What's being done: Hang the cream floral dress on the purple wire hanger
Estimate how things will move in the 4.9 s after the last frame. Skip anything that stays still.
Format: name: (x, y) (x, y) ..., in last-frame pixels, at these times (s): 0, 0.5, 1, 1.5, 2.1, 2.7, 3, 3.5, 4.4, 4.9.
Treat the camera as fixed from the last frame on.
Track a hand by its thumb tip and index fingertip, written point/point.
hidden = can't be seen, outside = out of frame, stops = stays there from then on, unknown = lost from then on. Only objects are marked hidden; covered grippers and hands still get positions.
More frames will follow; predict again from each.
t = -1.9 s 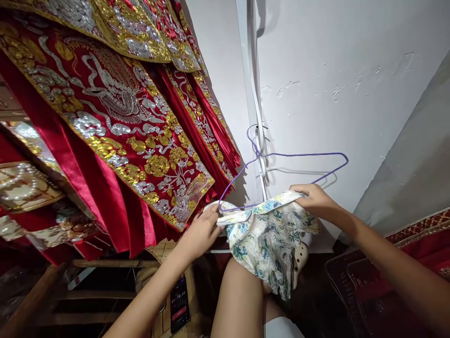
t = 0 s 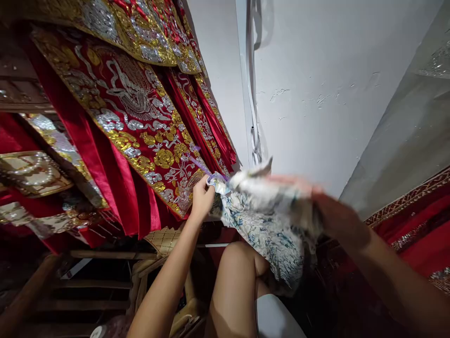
cream floral dress: (267, 221) (221, 270) (254, 201) (261, 216) (257, 215) (260, 207) (260, 206) (260, 203) (262, 206) (269, 201)
purple wire hanger: (214, 177) (215, 229) (253, 156) (261, 169) stops
left hand: (218, 183)/(218, 183) (254, 195)/(255, 187) (248, 223)/(248, 216) (256, 251)/(252, 239) (245, 254)/(233, 247) (272, 253)/(274, 249) (273, 252)/(277, 251) (275, 247)/(278, 251) (269, 253)/(275, 259) (261, 210)/(264, 205)
right hand: (308, 178)/(263, 182) (269, 223)/(254, 194) (282, 185)/(288, 158) (296, 243)/(293, 246) (271, 246)/(280, 267) (273, 250)/(277, 271) (277, 246)/(282, 271) (279, 244)/(285, 268) (269, 179)/(272, 193) (269, 178)/(266, 191)

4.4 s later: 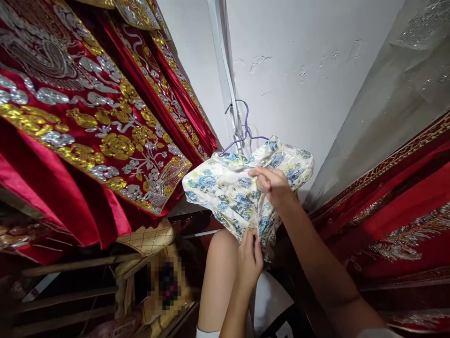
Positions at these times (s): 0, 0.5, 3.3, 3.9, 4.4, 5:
cream floral dress: (247, 192) (254, 187) (266, 226) (256, 214) stops
purple wire hanger: (247, 139) (247, 139) (247, 139) (247, 139) (264, 151) (268, 150)
left hand: (256, 237)/(262, 241) (246, 197)/(248, 192) (216, 238)/(215, 234) (193, 206)/(195, 207) (197, 199)/(194, 186) (183, 194)/(187, 185)

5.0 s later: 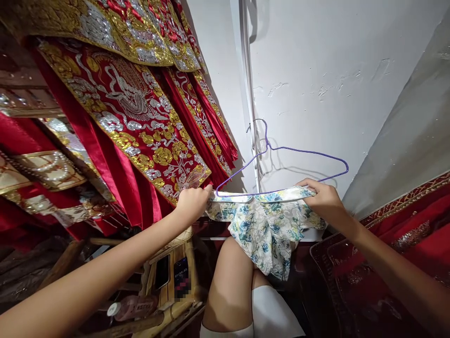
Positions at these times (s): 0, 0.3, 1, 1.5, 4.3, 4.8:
cream floral dress: (267, 227) (266, 229) (267, 229) (262, 226) (228, 241) (250, 212)
left hand: (203, 197)/(207, 190) (200, 198)/(204, 195) (210, 193)/(212, 193) (201, 187)/(205, 185) unknown
right hand: (306, 200)/(294, 189) (305, 199)/(293, 190) (298, 206)/(286, 197) (291, 206)/(282, 200) (238, 303)/(227, 212) (251, 272)/(243, 270)

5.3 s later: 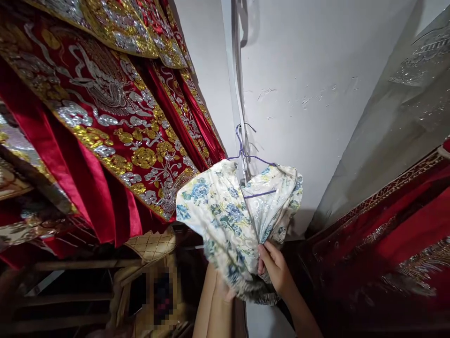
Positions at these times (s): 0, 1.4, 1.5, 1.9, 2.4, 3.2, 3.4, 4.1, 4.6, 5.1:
cream floral dress: (239, 223) (248, 204) (249, 204) (249, 205) (253, 206) (254, 211) (264, 223) (272, 273) (259, 225) (250, 225)
purple wire hanger: hidden (245, 165) (245, 165) (245, 165) (245, 165) (245, 165) (245, 165) (245, 165) (245, 165) (257, 170)
right hand: (259, 245)/(262, 260) (261, 250)/(261, 265) (257, 254)/(258, 269) (257, 210)/(256, 223) (248, 178)/(247, 186) (262, 239)/(265, 254) (276, 271)/(287, 290) (268, 241)/(269, 254) (271, 181)/(259, 169) (276, 194)/(272, 197)

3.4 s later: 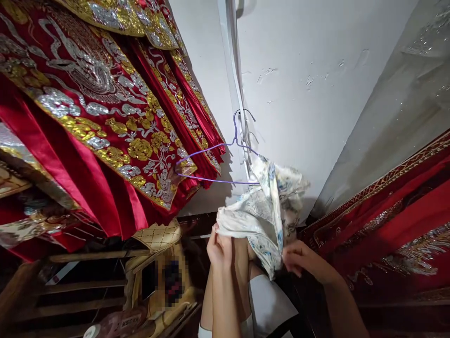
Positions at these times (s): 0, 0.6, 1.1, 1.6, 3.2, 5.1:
cream floral dress: (266, 211) (275, 258) (261, 213) (252, 214) (256, 203) (244, 201)
purple wire hanger: (229, 160) (229, 160) (229, 160) (259, 157) (245, 146) (247, 152)
left hand: (214, 222)/(216, 226) (262, 251)/(270, 248) (225, 224)/(216, 234) (200, 201)/(209, 199) (185, 177)/(206, 170) (256, 239)/(246, 223)
right hand: (279, 256)/(289, 272) (271, 228)/(271, 240) (273, 170)/(260, 158) (278, 182)/(274, 185) (287, 175)/(279, 173) (260, 253)/(255, 245)

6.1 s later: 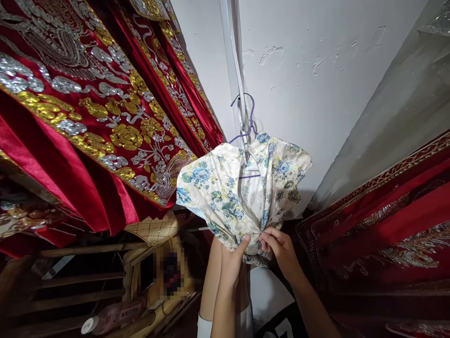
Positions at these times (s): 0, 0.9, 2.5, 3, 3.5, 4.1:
cream floral dress: (245, 192) (252, 190) (275, 250) (290, 247) (281, 249) (246, 221)
left hand: (247, 234)/(238, 225) (269, 243)/(275, 249) (260, 236)/(271, 248) (281, 235)/(292, 217) (249, 257)/(229, 258) (210, 221)/(203, 227)
right hand: (261, 234)/(260, 245) (264, 162)/(261, 168) (271, 225)/(271, 245) (295, 187)/(276, 203) (277, 233)/(290, 237) (267, 178)/(254, 167)

